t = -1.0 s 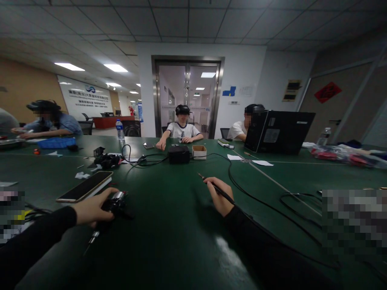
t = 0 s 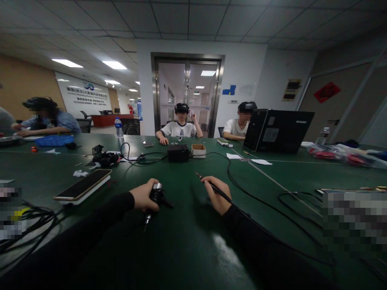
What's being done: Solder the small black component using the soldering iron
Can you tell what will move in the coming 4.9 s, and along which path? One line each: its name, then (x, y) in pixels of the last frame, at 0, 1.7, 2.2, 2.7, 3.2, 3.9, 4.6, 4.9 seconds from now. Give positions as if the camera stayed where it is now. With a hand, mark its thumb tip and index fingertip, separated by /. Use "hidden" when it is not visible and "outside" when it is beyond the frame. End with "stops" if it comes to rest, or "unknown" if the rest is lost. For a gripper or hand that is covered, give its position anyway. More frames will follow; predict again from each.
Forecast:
black cylindrical component with metal shaft: (154, 201) (189, 192) stops

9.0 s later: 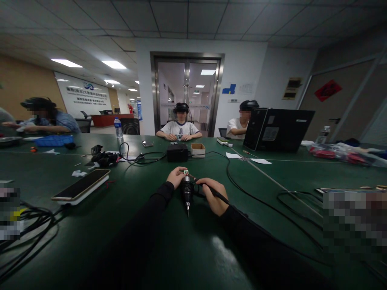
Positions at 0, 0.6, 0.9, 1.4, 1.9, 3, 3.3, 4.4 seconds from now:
black cylindrical component with metal shaft: (187, 190) (188, 191) (188, 191) (175, 191) (109, 210) (165, 195) (192, 183) (192, 187)
left hand: (186, 175)/(187, 170) (184, 172)/(184, 176) (191, 186)/(187, 176) (180, 197)/(179, 179) (113, 214)/(120, 191) (168, 201)/(167, 180) (196, 189)/(189, 172) (189, 166)/(189, 175)
right hand: (204, 184)/(196, 185) (208, 182)/(200, 182) stops

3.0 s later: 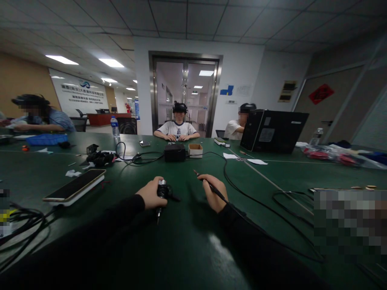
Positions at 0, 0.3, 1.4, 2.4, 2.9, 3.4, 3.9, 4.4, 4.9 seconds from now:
black cylindrical component with metal shaft: (161, 196) (189, 183) stops
left hand: (165, 202)/(163, 180) (193, 190)/(186, 172) (187, 166)/(186, 176) (186, 172)/(187, 167) stops

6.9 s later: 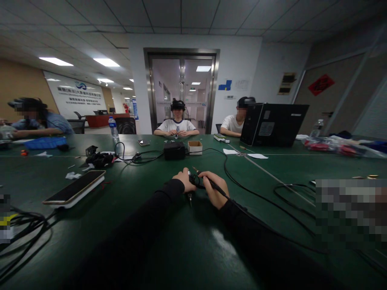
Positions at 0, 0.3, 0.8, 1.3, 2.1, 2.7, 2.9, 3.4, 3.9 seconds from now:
black cylindrical component with metal shaft: (190, 185) (166, 191) (98, 215) (79, 222) (172, 193) (192, 184) stops
left hand: (195, 189)/(189, 173) (171, 195)/(170, 177) (105, 217)/(111, 193) (85, 223)/(89, 197) (178, 199)/(173, 178) (199, 184)/(185, 167) (188, 166)/(182, 170) (187, 166)/(189, 170) (188, 168)/(189, 165)

